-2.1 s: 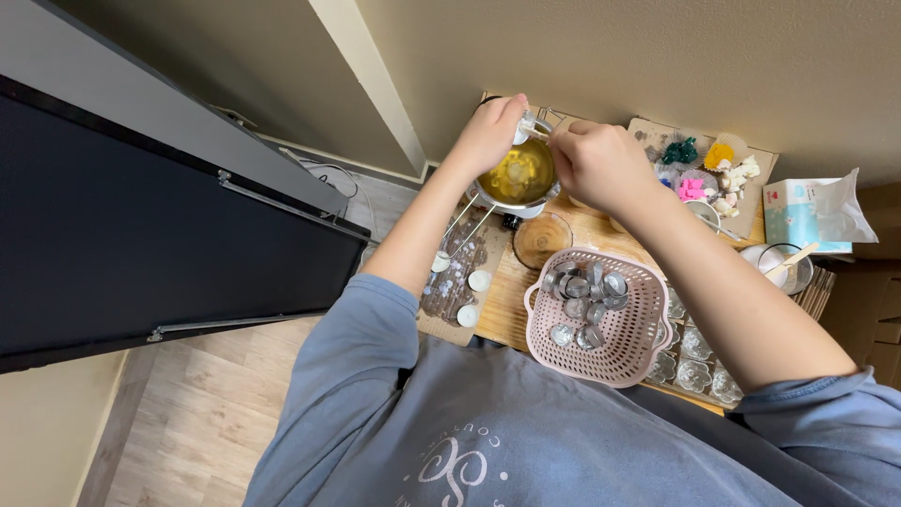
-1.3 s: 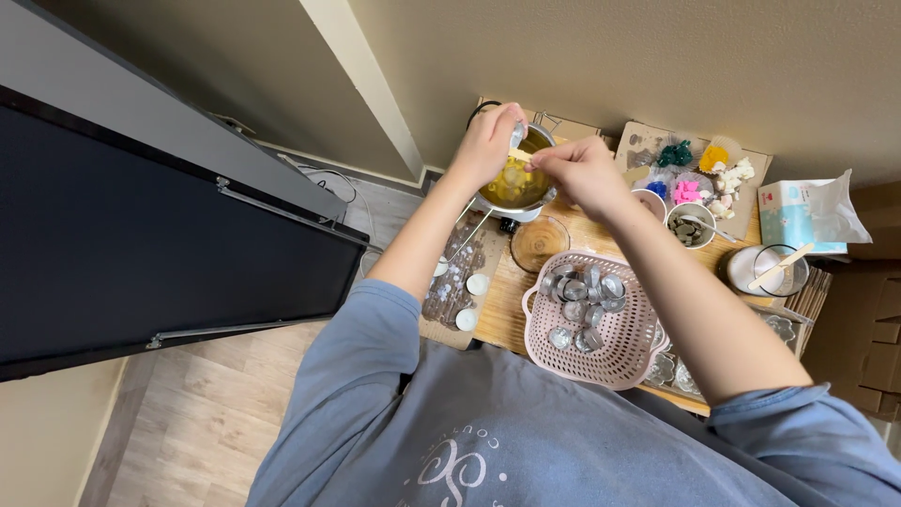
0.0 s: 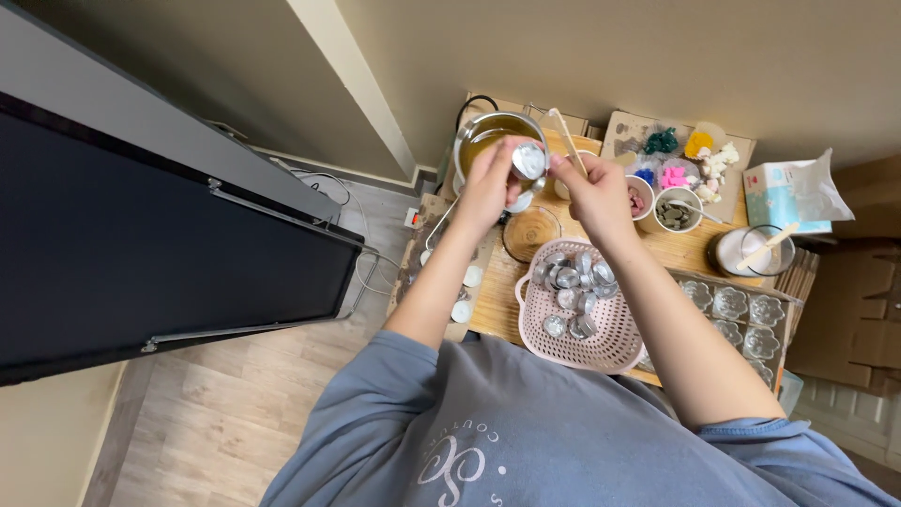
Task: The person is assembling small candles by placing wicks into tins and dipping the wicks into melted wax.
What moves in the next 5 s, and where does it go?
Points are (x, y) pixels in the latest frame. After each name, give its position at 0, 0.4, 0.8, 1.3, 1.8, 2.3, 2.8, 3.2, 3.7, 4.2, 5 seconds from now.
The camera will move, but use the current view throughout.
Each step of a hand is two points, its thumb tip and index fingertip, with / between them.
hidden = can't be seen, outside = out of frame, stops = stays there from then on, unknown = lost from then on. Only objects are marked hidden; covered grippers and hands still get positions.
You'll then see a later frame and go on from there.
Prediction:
wooden craft stick: (567, 141) (588, 189) (595, 221) (606, 254) (572, 319) (585, 330) (623, 322) (629, 313) (656, 315) (654, 313) (564, 293)
empty aluminium tealight tin: (528, 161) (568, 209) (583, 241) (592, 276) hidden hidden hidden hidden hidden hidden hidden
left hand: (507, 137)/(538, 149) (561, 196)/(574, 197) (582, 239)/(582, 236) (582, 269)/(578, 266) (540, 301)/(538, 301) (568, 286)/(559, 285) (559, 290)/(556, 286) (526, 312)/(526, 315) (597, 320)/(590, 307) (589, 330)/(583, 321) (548, 327)/(548, 315)
right hand: (557, 159)/(553, 180) (584, 206)/(589, 206) (598, 243)/(611, 240) (609, 275)/(617, 268) (585, 329)/(596, 332) (590, 339)/(594, 328) (626, 331)/(629, 320) (632, 324)/(637, 315) (649, 323)/(650, 317) (649, 323)/(649, 318) (568, 311)/(566, 323)

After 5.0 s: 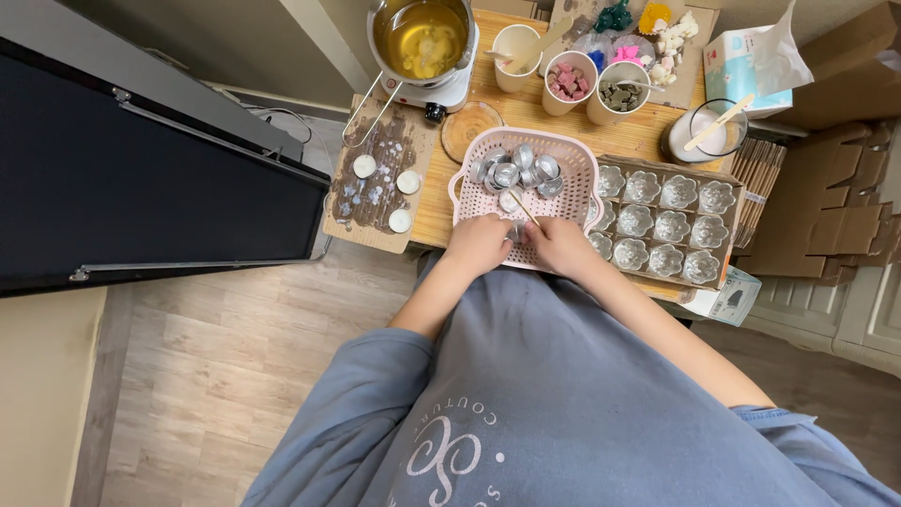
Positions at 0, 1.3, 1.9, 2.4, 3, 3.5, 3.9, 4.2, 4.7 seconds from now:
wooden craft stick: (524, 208) (525, 175) (489, 157) (485, 137) (473, 130) (456, 179) (464, 186) (470, 193) (471, 196)
tealight tin with white wax: (400, 220) (400, 220) (434, 184) (415, 139) (368, 114) (404, 146) (424, 149) hidden hidden
left hand: (508, 244)/(508, 232) (435, 233)/(423, 200) (454, 206)/(452, 162) (438, 180)/(428, 116) (425, 151)/(424, 90) (433, 158)/(421, 129) (431, 161)/(431, 135) (432, 147)/(431, 139) (446, 161)/(452, 150)
right hand: (528, 225)/(528, 239) (538, 195)/(527, 212) (505, 180)/(491, 197) (503, 159)/(487, 181) (497, 153)/(483, 174) (479, 198)/(463, 208) (488, 198)/(466, 212) (498, 202)/(472, 217) (497, 204)/(474, 217)

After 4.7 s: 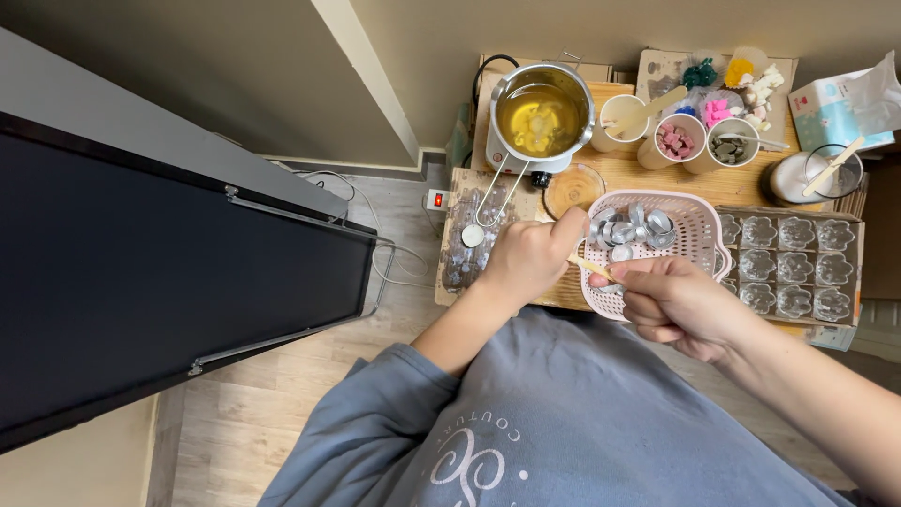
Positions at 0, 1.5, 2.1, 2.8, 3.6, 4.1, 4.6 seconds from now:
wooden craft stick: (590, 266) (665, 252) (710, 259) (709, 261) (711, 263) (711, 265) (720, 259)
tealight tin with white wax: hidden (621, 245) (672, 253) (677, 258) (683, 262) stops
left hand: (566, 234)/(578, 226) (642, 257)/(628, 219) (672, 248)/(682, 233) (682, 256)/(688, 244) (698, 262)/(697, 249) (699, 269)/(703, 255) (694, 265)/(696, 238)
right hand: (620, 273)/(596, 287) (701, 270)/(695, 260) (738, 280)/(734, 278) (736, 274)/(727, 269) (741, 273)/(732, 271) (734, 274)/(732, 273) (761, 271)/(753, 276)

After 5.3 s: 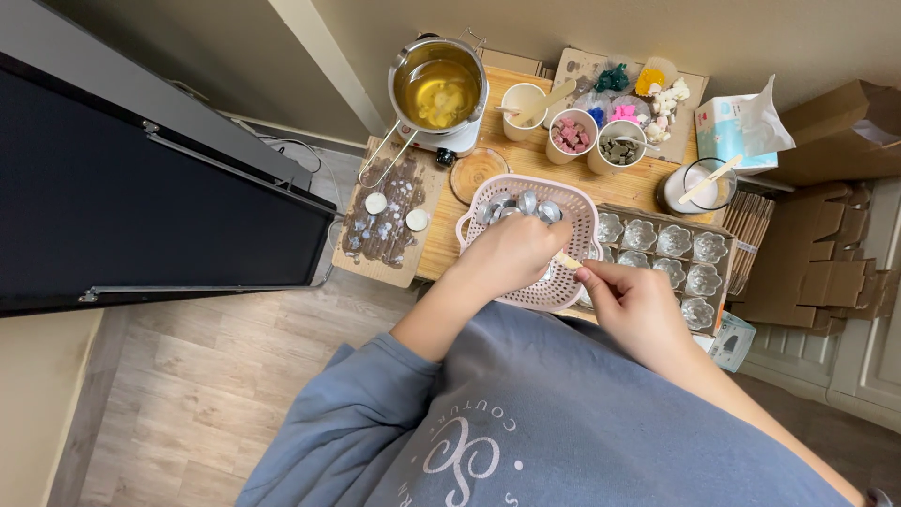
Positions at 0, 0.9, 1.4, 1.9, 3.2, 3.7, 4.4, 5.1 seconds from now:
wooden craft stick: (569, 262) (563, 271) (568, 262) (563, 253) (558, 239) (555, 243) (558, 221) (543, 259)
tealight tin with white wax: hidden (549, 268) (556, 259) (545, 249) (544, 245) (544, 250) (550, 229) (539, 254)
left hand: (544, 247)/(552, 237) (543, 275)/(559, 259) (561, 265)/(566, 250) (556, 268)/(562, 249) (536, 287)/(546, 266) (528, 297)/(536, 273) (551, 230)/(549, 220) (528, 281)/(545, 261)
right hand: (581, 274)/(578, 266) (578, 284)/(577, 276) (578, 274)/(576, 264) (573, 267)/(583, 264) (604, 244)/(576, 217) (610, 237)/(569, 219) (572, 229)/(599, 244) (585, 273)/(580, 258)

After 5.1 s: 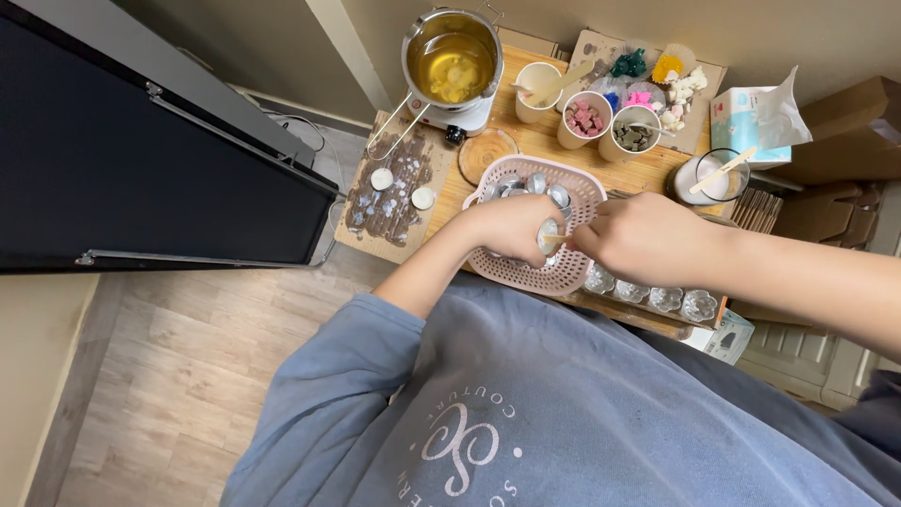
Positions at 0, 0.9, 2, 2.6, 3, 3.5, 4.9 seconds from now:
wooden craft stick: (555, 239) (572, 213) (563, 229) (567, 237) (572, 230) (585, 220) (587, 221)
tealight tin with white wax: (549, 237) (553, 207) (547, 220) (547, 232) (553, 224) (568, 212) (569, 213)
left hand: (537, 264)/(554, 243) (541, 198)/(570, 193) (544, 191)/(562, 224) (557, 208)/(563, 240) (544, 180)/(571, 200) (547, 218)/(553, 205) (553, 223)/(561, 204)
right hand: (597, 255)/(593, 239) (592, 219)/(602, 230) (575, 243)/(578, 238) (584, 254)/(590, 240) (592, 239)/(592, 235) (601, 233)/(605, 231) (601, 235)/(605, 232)

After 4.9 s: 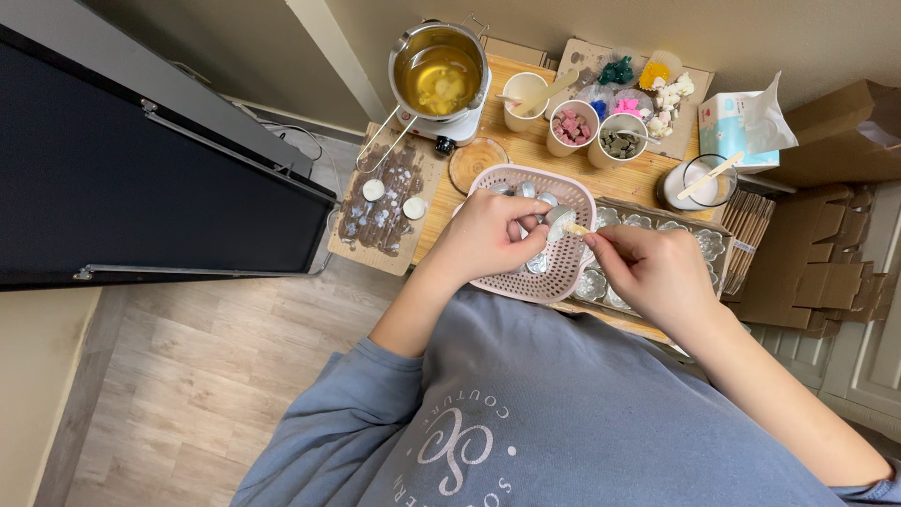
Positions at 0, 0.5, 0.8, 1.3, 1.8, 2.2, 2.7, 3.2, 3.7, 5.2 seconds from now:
wooden craft stick: (577, 230) (577, 230) (571, 233) (569, 235) (580, 223) (569, 232) (570, 237) (571, 235) (563, 243) (558, 234)
tealight tin with white wax: (559, 223) (558, 225) (554, 227) (552, 227) (561, 214) (554, 223) (549, 228) (552, 234) (543, 239) (546, 238)
left hand: (543, 232)/(551, 213) (546, 234)/(552, 218) (538, 234)/(541, 221) (538, 232)/(543, 209) (561, 244)/(577, 184) (575, 237)/(567, 208) (573, 244)/(568, 226) (561, 250)/(570, 232) (558, 261)/(562, 251) (530, 250)/(541, 237)
right hand: (591, 243)/(596, 240) (589, 244)/(594, 241) (585, 248)/(591, 243) (580, 249)/(593, 247) (599, 233)/(602, 231) (590, 240)/(594, 240) (588, 249)/(594, 242) (592, 249)/(596, 235) (582, 244)/(586, 245) (569, 242)/(577, 241)

